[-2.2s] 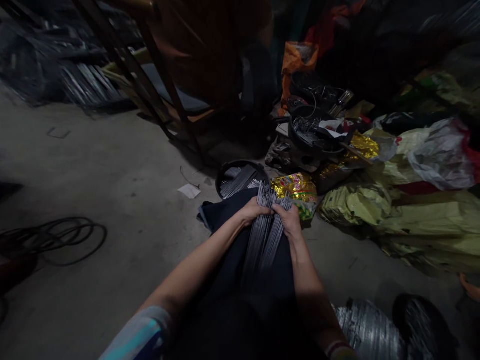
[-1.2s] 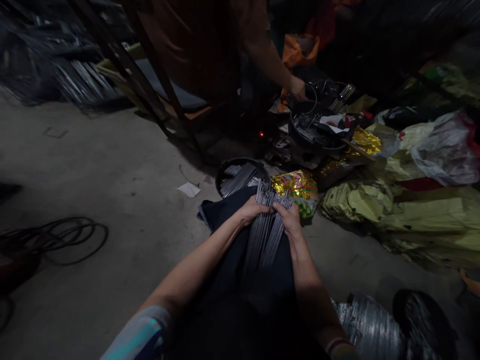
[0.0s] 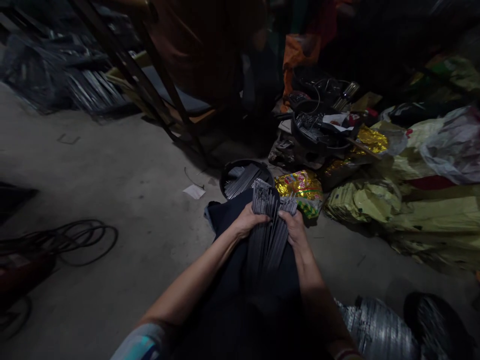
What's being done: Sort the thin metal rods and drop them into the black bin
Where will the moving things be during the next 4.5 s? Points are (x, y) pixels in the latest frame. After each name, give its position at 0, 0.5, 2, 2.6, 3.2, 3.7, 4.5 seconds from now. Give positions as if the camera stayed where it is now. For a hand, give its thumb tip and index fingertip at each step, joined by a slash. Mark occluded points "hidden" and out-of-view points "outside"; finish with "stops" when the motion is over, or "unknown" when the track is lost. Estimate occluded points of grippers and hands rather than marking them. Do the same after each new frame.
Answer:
right hand: (278, 211)/(278, 207) (273, 208)/(276, 208) (277, 208)/(276, 207) (272, 211)/(274, 211) stops

